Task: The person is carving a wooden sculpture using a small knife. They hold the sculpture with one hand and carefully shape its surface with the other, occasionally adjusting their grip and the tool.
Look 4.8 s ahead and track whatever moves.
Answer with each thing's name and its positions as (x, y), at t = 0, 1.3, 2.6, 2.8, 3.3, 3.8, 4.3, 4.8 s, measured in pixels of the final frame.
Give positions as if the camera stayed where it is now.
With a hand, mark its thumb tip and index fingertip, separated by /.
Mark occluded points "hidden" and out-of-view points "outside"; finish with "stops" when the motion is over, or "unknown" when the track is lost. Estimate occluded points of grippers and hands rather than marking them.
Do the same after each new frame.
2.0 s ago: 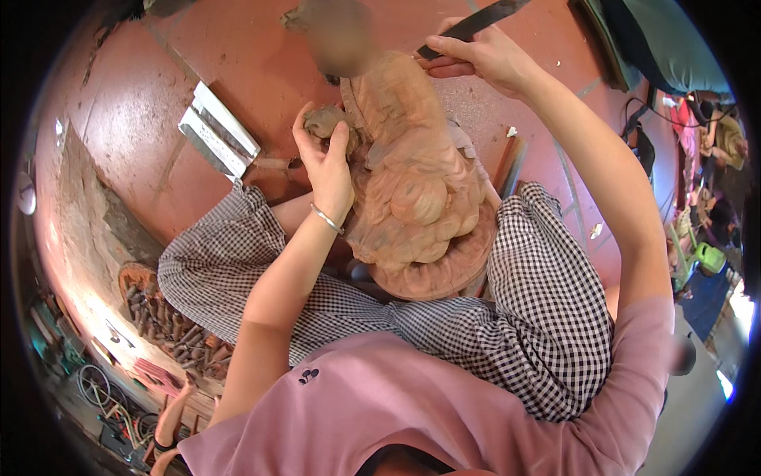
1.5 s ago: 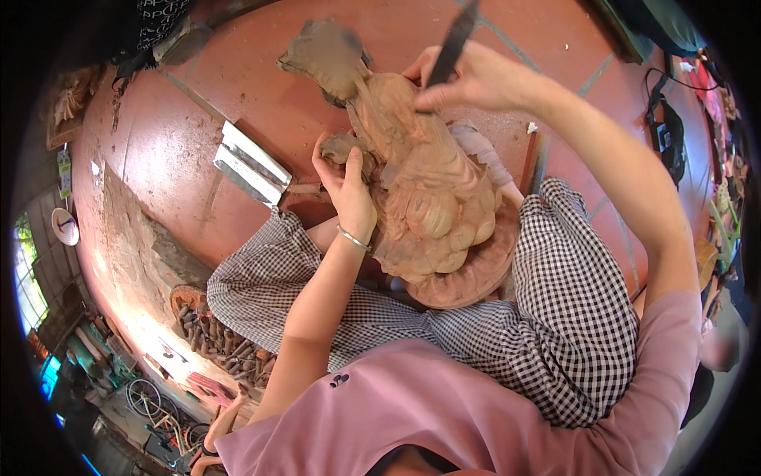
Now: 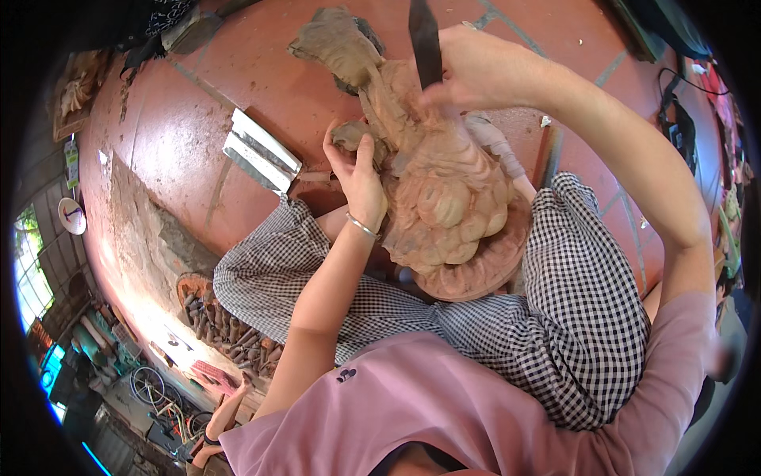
flat dark carving knife: (426, 45) (440, 58) (470, 60) (469, 62) (457, 69) (453, 81) (478, 64) (563, 23)
right hand: (427, 102)/(431, 75) (430, 97)/(432, 78) (442, 102)/(447, 87) (438, 110)/(450, 97) (437, 123)/(427, 76) (433, 116)/(417, 67) (445, 124)/(437, 98) (521, 41)/(526, 41)

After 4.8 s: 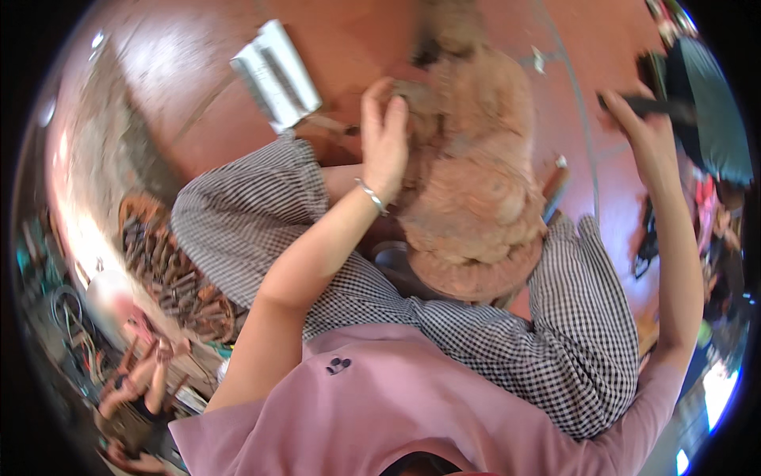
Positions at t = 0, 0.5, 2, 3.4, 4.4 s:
carved wooden statue: (470, 161) (467, 143) (475, 114) (472, 159) (477, 158)
flat dark carving knife: (646, 106) (577, 84) (539, 34) (552, 70) (524, 69)
left hand: (403, 102)/(392, 86) (357, 151)/(340, 120) (459, 209)/(440, 154) (440, 235)/(429, 183) (442, 237)/(432, 185)
right hand: (608, 98)/(606, 99) (538, 110)/(536, 64) (517, 76)/(505, 52) (521, 93)/(526, 90) (505, 95)/(517, 96)

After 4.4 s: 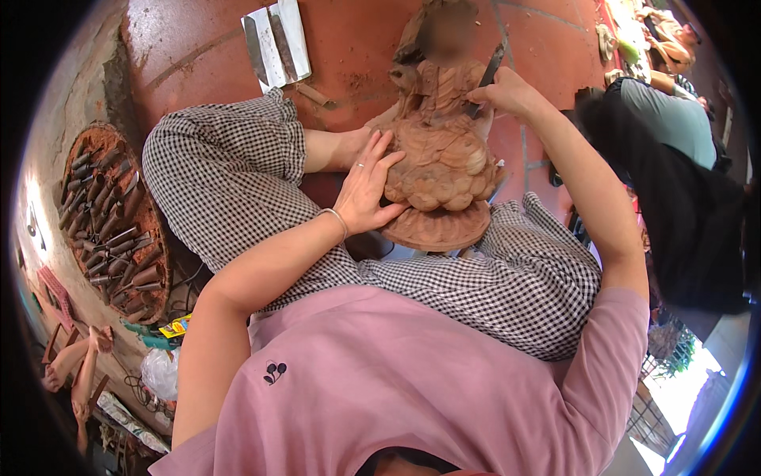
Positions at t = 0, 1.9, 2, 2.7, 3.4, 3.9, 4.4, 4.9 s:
flat dark carving knife: (487, 79) (480, 55) (478, 53) (506, 47) (520, 44) (521, 51) (511, 46) (482, 37)
right hand: (470, 95)/(477, 99) (477, 83)/(473, 63) (477, 84)/(474, 64) (481, 70)/(484, 61) (488, 54)/(493, 60) (491, 60)/(490, 63) (482, 55)/(488, 60) (475, 54)/(476, 52)

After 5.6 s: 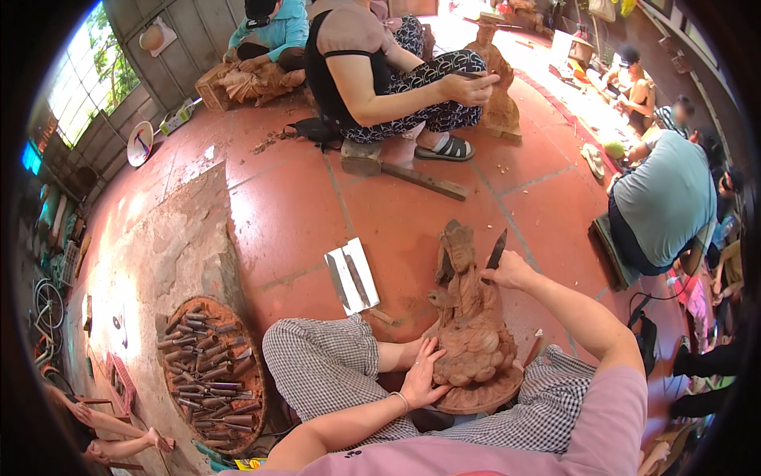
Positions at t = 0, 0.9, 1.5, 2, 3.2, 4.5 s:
carved wooden statue: (472, 327) (469, 324) (468, 327) (465, 332) (464, 342) (465, 339)
flat dark carving knife: (496, 255) (495, 259) (506, 254) (533, 260) (493, 240) (481, 239)
left hand: (450, 385)/(444, 349) (444, 370)/(431, 336) (441, 345)/(421, 324) (447, 315)/(428, 302) (440, 289)/(439, 299) (452, 291)/(447, 298)
right hand: (484, 272)/(488, 264) (491, 271)/(498, 264) (503, 269)/(513, 264) (516, 280)/(521, 283) (479, 266)/(480, 265) (476, 262)/(480, 261)

